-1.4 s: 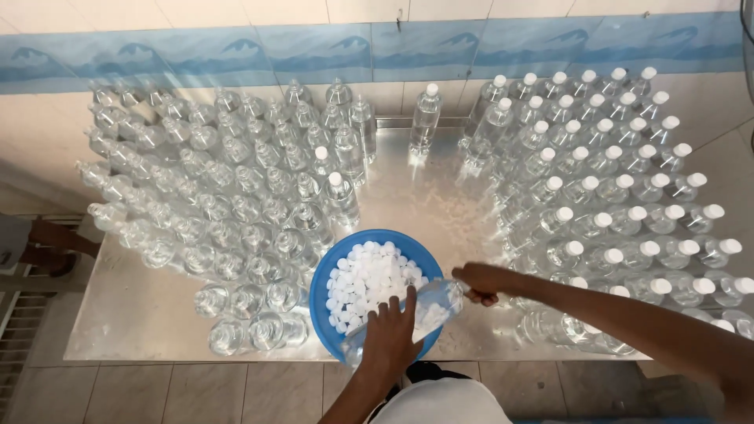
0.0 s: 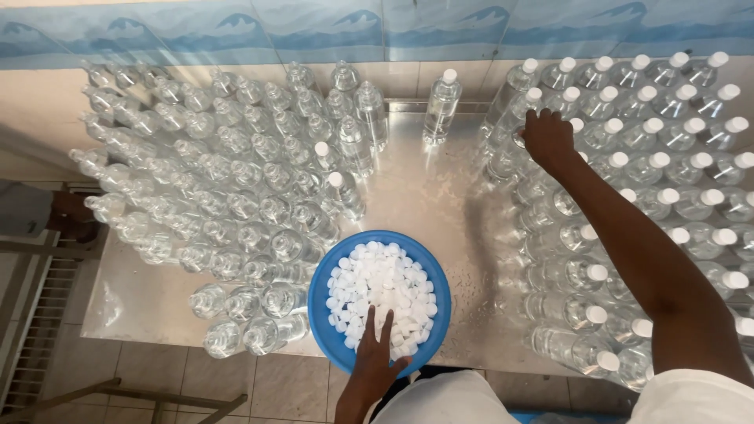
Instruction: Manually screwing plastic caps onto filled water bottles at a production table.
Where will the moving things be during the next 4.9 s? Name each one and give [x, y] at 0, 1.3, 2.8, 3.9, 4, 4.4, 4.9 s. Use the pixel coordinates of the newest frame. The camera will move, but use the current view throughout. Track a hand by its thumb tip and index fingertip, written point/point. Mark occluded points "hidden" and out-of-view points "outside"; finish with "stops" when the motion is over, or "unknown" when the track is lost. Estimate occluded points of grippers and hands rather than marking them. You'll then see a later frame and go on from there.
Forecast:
clear water bottle with white cap: [441, 110] [413, 316] [385, 391] [508, 191] [509, 183] [514, 182] [519, 182]
left hand: [414, 356]/[391, 311] [384, 342]/[420, 301] [388, 395]/[416, 383] [424, 295]/[401, 258] [407, 303]/[382, 271] [402, 309]/[382, 280] [381, 340]/[362, 314]
right hand: [520, 132]/[533, 121] [410, 255]/[413, 251] [441, 321]/[456, 335] [516, 179]/[528, 172] [523, 168]/[534, 161] [532, 160]/[546, 155] [359, 180]/[364, 155]

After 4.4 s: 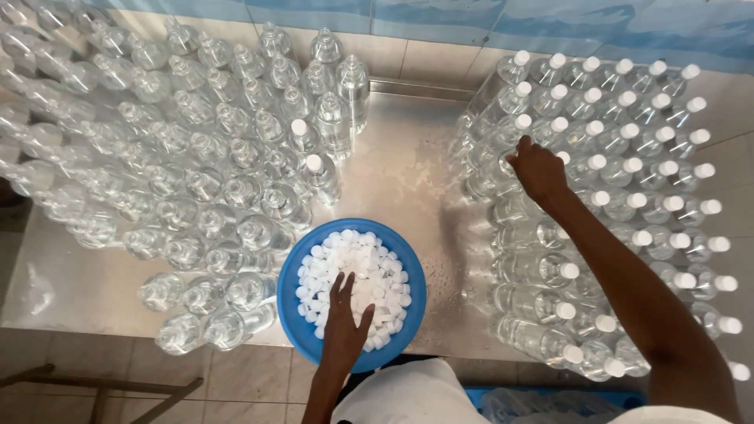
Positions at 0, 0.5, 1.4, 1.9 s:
clear water bottle with white cap: [322, 181] [322, 181] [363, 313] [348, 327]
left hand: [371, 305]/[351, 274] [348, 337]/[328, 309] [344, 348]/[370, 298] [337, 339]/[365, 330]
right hand: [507, 157]/[521, 153] [331, 167]/[337, 139] [355, 254]/[363, 245] [373, 252]/[369, 248]

